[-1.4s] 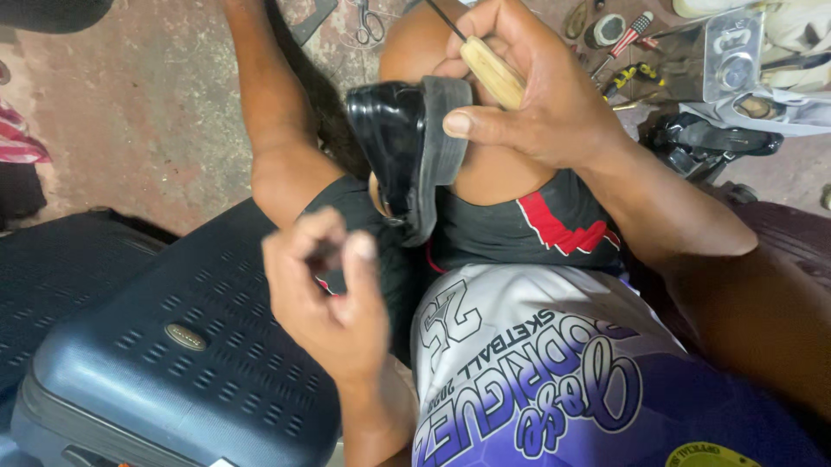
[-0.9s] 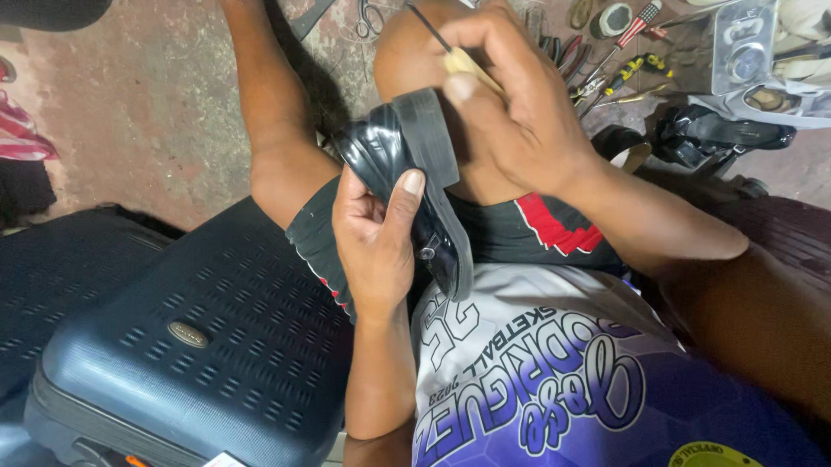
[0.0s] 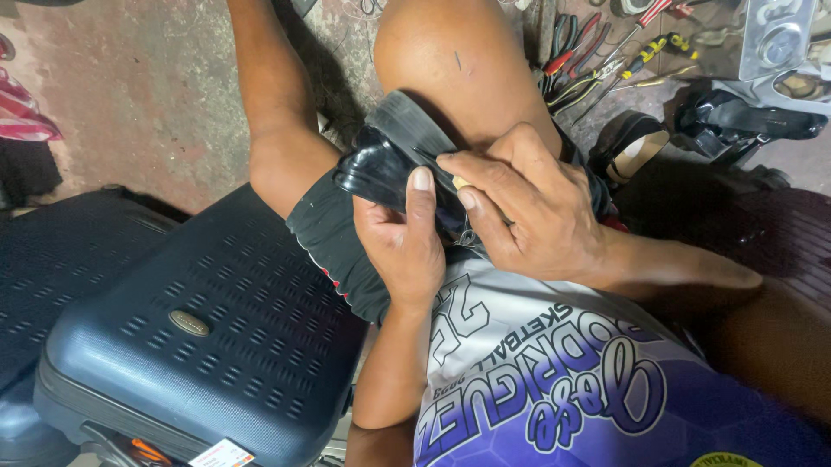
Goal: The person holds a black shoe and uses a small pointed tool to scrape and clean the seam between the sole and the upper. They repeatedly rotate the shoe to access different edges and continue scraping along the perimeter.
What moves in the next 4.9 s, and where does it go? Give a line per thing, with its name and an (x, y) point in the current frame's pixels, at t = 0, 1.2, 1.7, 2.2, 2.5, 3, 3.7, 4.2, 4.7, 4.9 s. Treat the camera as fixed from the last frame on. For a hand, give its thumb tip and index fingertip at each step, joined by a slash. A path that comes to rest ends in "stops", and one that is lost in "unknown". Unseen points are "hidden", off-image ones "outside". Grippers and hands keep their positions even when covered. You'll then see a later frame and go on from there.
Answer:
black leather shoe with gray sole: (405, 166) (411, 158) (408, 157) (420, 184) (421, 169) (419, 166) (419, 166) (424, 186) (426, 175) (426, 175)
wooden-handled pointed tool: (457, 180) (464, 171) (464, 165) (483, 210) (480, 191) (477, 188) (473, 185) (484, 206) (485, 188) (485, 187)
left hand: (422, 175)/(404, 155) (448, 173)/(437, 159) (449, 173)/(442, 161) (456, 203)/(450, 191) (459, 184)/(455, 184) (459, 183)/(454, 173) (462, 184)/(456, 173) (467, 199)/(449, 184) (467, 187)/(458, 177) (468, 189)/(458, 178)
right hand: (466, 188)/(451, 157) (477, 174)/(456, 140) (476, 167)/(451, 134) (493, 206)/(474, 176) (486, 195)/(470, 165) (482, 195)/(467, 159) (486, 191)/(465, 150) (499, 214)/(484, 184) (496, 199)/(483, 165) (496, 198)/(480, 160)

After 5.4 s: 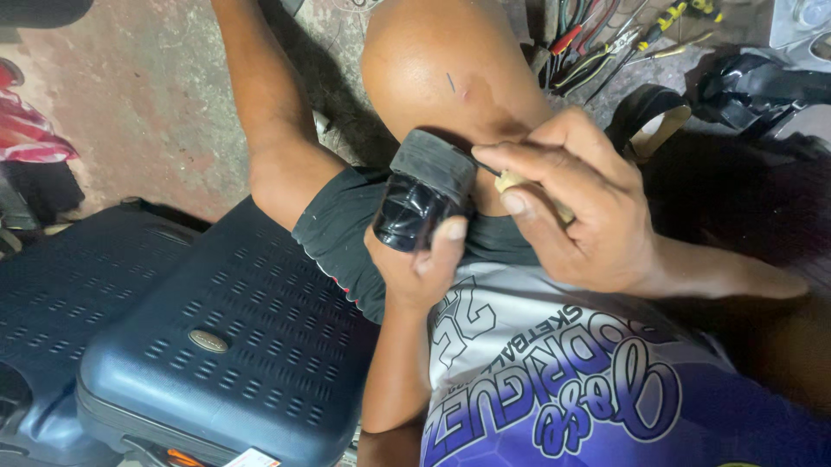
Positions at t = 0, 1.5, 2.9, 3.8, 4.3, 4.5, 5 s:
black leather shoe with gray sole: (423, 195) (417, 194) (414, 192) (417, 193) (388, 194) stops
wooden-handled pointed tool: (504, 179) (472, 208) (494, 205) (491, 202) (493, 213) (491, 214) (485, 213)
left hand: (456, 214)/(449, 196) (443, 207)/(441, 195) (471, 194)/(442, 175) (466, 224)/(459, 193) (484, 226)/(426, 189) (477, 210)/(407, 182) (472, 211)/(394, 185)
right hand: (503, 189)/(483, 150) (493, 220)/(464, 182) (513, 213)/(490, 189) (511, 212)/(481, 180) (515, 216)/(493, 202) (512, 215)/(487, 201) (508, 218)/(480, 201)

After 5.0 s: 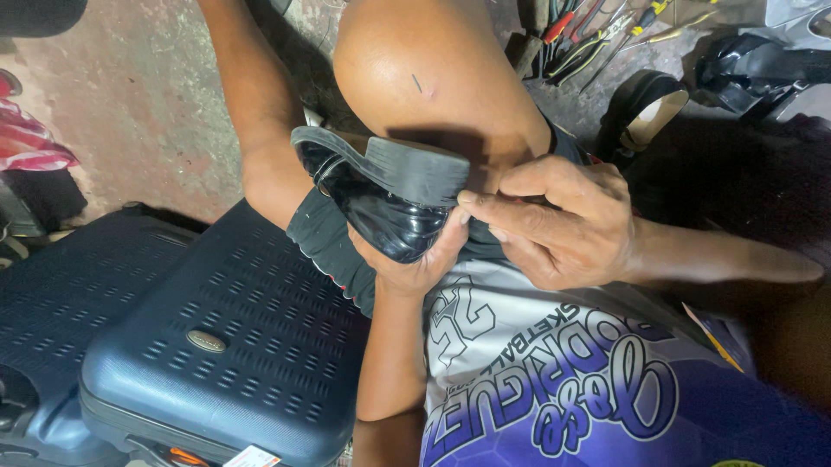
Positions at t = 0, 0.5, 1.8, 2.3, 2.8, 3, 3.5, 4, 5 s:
black leather shoe with gray sole: (380, 189) (380, 189) (375, 195) (368, 192) (367, 188) (365, 189) (364, 187) (361, 183) (355, 183)
wooden-handled pointed tool: (479, 210) (475, 209) (474, 213) (481, 219) (474, 215) (472, 216) (468, 216) (475, 215) (457, 208)
left hand: (466, 208)/(387, 183) (468, 206)/(377, 190) (456, 213)/(436, 188) (470, 202)/(434, 184) (464, 198)/(437, 183) (464, 201)/(433, 183) (463, 201)/(430, 178) (470, 200)/(436, 178) (483, 201)/(455, 169)
right hand: (503, 215)/(473, 198) (500, 216)/(468, 194) (501, 219)/(465, 198) (508, 221)/(474, 205) (503, 218)/(464, 200) (505, 222)/(464, 205) (499, 224)/(457, 204) (508, 225)/(467, 203) (493, 229)/(453, 201)

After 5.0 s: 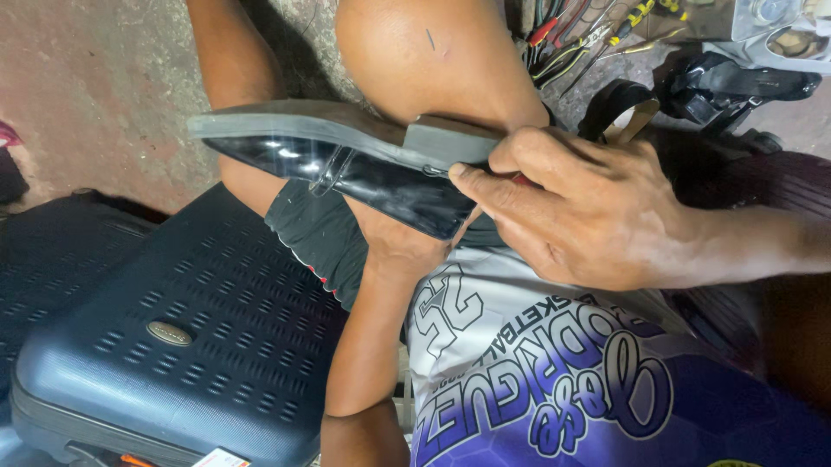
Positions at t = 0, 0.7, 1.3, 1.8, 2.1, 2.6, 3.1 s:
black leather shoe with gray sole: (353, 161) (351, 163) (354, 157) (356, 163) (341, 177) (329, 183) (374, 170)
wooden-handled pointed tool: (465, 182) (504, 190) (502, 188) (523, 160) (505, 149) (427, 143) (418, 99)
left hand: (480, 187)/(456, 151) (482, 187)/(447, 157) (485, 185)/(462, 155) (487, 179)/(468, 158) (469, 179)/(452, 165) (440, 174)/(397, 162) (365, 189)/(379, 157)
right hand: (499, 206)/(464, 172) (531, 202)/(506, 179) (532, 198)/(499, 178) (524, 171)/(505, 134) (518, 159)/(484, 118) (445, 167)/(400, 107) (414, 149)/(386, 43)

